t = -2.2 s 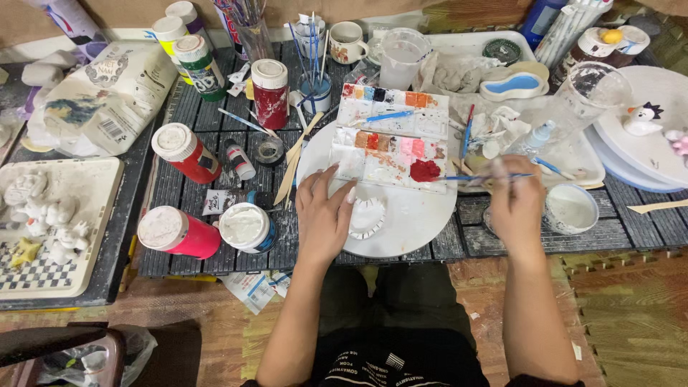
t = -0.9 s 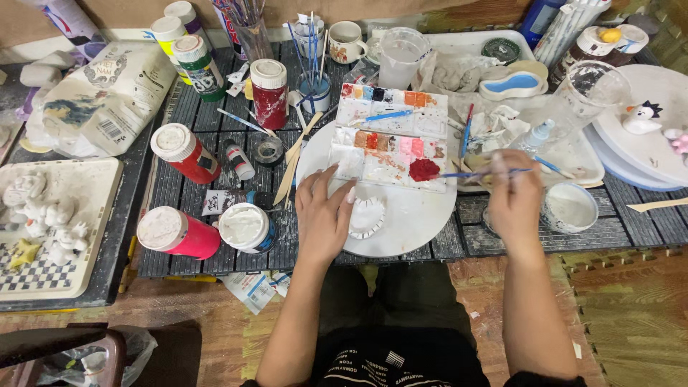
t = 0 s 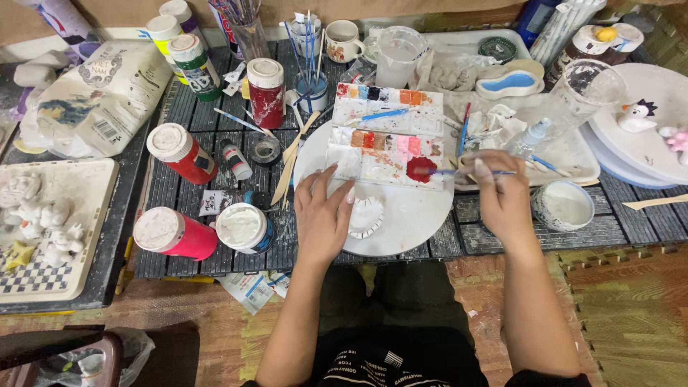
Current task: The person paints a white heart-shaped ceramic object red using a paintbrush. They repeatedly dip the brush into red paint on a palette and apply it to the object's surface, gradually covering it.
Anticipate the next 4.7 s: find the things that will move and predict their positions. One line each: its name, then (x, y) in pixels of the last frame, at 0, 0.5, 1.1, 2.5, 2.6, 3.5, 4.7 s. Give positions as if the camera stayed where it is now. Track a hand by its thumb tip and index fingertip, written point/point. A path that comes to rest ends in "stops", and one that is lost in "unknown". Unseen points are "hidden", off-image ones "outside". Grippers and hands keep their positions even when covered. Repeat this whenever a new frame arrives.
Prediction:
long blue paintbrush: (471, 172) (461, 170) (416, 151) (398, 156) (398, 157) (404, 152) (480, 159)
small clear spray bottle: (527, 141) (527, 141) (527, 141) hidden hidden (549, 147) (542, 144)
left hand: (350, 199)/(351, 182) (394, 199)/(384, 163) (420, 158)/(417, 154) (403, 164)/(402, 158) (403, 163)/(405, 158) (406, 163)/(401, 162) (333, 181)/(324, 156)
right hand: (479, 165)/(466, 171) (449, 171)/(457, 164) (517, 152)/(562, 128) (447, 164)/(414, 141) (446, 164)/(415, 140) (520, 156)/(569, 111) (489, 150)/(479, 160)

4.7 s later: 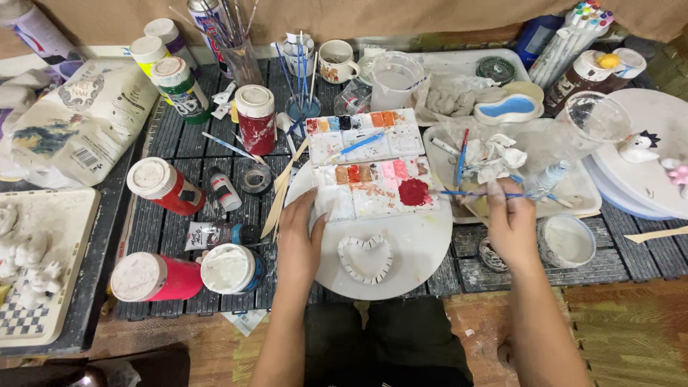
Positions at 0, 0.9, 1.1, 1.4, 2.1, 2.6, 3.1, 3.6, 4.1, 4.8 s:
right hand: (488, 186)/(478, 194) (489, 179)/(476, 191) (485, 178)/(472, 189) (481, 175)/(468, 188) (485, 172)/(472, 185) (481, 173)/(468, 185) (489, 179)/(476, 192) (483, 176)/(470, 186) stops

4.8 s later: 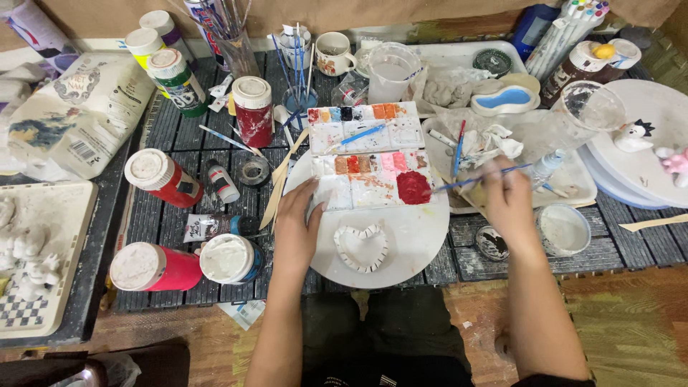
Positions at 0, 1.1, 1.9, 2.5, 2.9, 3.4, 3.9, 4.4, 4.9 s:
long blue paintbrush: (476, 180) (479, 193) (460, 195) (456, 198) (464, 202) (486, 182) (453, 205) (483, 182) (462, 189)
right hand: (478, 167)/(468, 180) (489, 181)/(480, 191) (470, 184)/(460, 192) (468, 193)/(460, 194) (463, 203)/(460, 202) (492, 168)/(485, 183) (457, 208)/(456, 206) (491, 170)/(483, 186) (466, 186)/(461, 192)

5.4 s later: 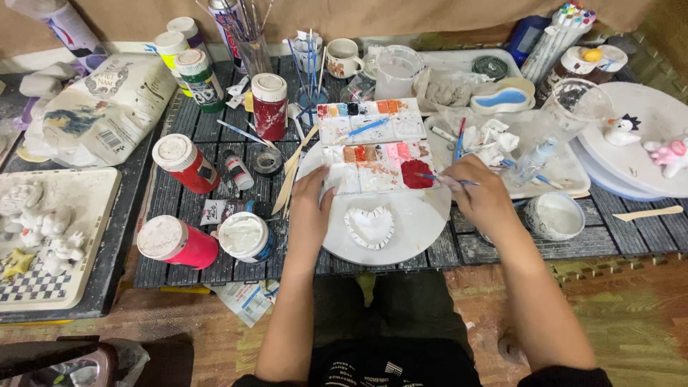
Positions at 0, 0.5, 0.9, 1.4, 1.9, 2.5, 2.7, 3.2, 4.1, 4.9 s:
long blue paintbrush: (449, 180) (474, 161) (474, 164) (453, 186) (481, 164) (476, 172) (470, 163) (479, 166) (486, 170) (416, 244)
left hand: (333, 192)/(326, 170) (332, 192)/(325, 170) (330, 192)/(324, 170) (331, 205)/(321, 181) (333, 206)/(333, 194) (332, 206)/(333, 195) (332, 206)/(333, 195) (331, 206)/(332, 192) (385, 254)/(351, 200) (381, 252)/(348, 198)
right hand: (455, 181)/(450, 176) (483, 148)/(477, 165) (480, 159)/(472, 165) (450, 184)/(448, 180) (487, 154)/(480, 166) (477, 164)/(474, 174) (487, 150)/(478, 165) (497, 154)/(487, 166) (488, 163)/(488, 172) (412, 237)/(416, 239)

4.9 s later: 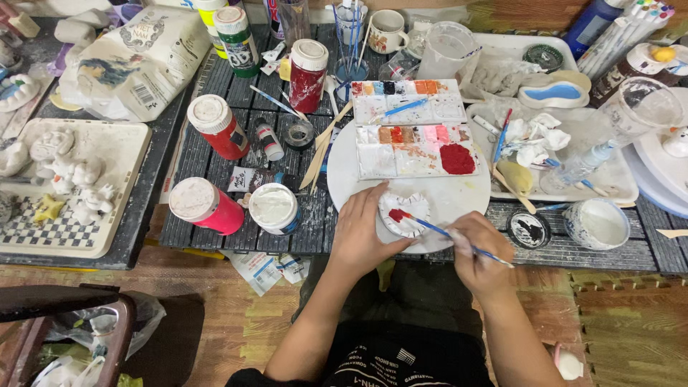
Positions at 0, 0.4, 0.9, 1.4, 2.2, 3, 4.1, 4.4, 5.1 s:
long blue paintbrush: (454, 238) (456, 238) (446, 233) (466, 235) (508, 243) (497, 247) (467, 242) (469, 246) (470, 248)
left hand: (412, 241)/(384, 182) (412, 241)/(384, 181) (418, 240)/(386, 181) (414, 237)/(387, 184) (428, 231)/(389, 188) (429, 227)/(385, 192) (425, 225)/(380, 193) (423, 223)/(380, 193) (420, 220)/(376, 192)
right hand: (450, 230)/(453, 232) (452, 231)/(453, 236) (447, 228)/(446, 229) (472, 223)/(465, 230) (515, 237)/(515, 247) (490, 238)/(497, 247) (471, 236)/(477, 242) (469, 236)/(478, 243) (466, 239)/(474, 245)

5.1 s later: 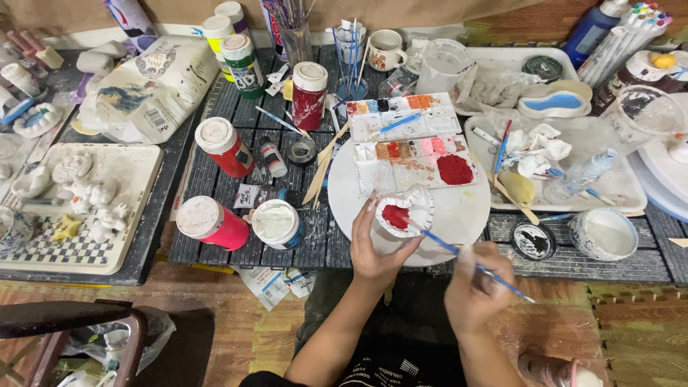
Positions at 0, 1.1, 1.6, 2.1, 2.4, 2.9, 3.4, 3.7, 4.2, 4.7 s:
long blue paintbrush: (469, 259) (463, 261) (481, 261) (483, 265) (477, 263) (457, 269) (446, 269) (458, 268) (463, 258) (485, 258)
right hand: (464, 251)/(472, 256) (462, 254)/(469, 261) (474, 252)/(482, 258) (476, 256)/(486, 260) (470, 255)/(479, 257) (446, 256)/(458, 258) (437, 259)/(446, 259) (451, 259)/(458, 263) (462, 248)/(465, 258) (477, 248)/(482, 258)

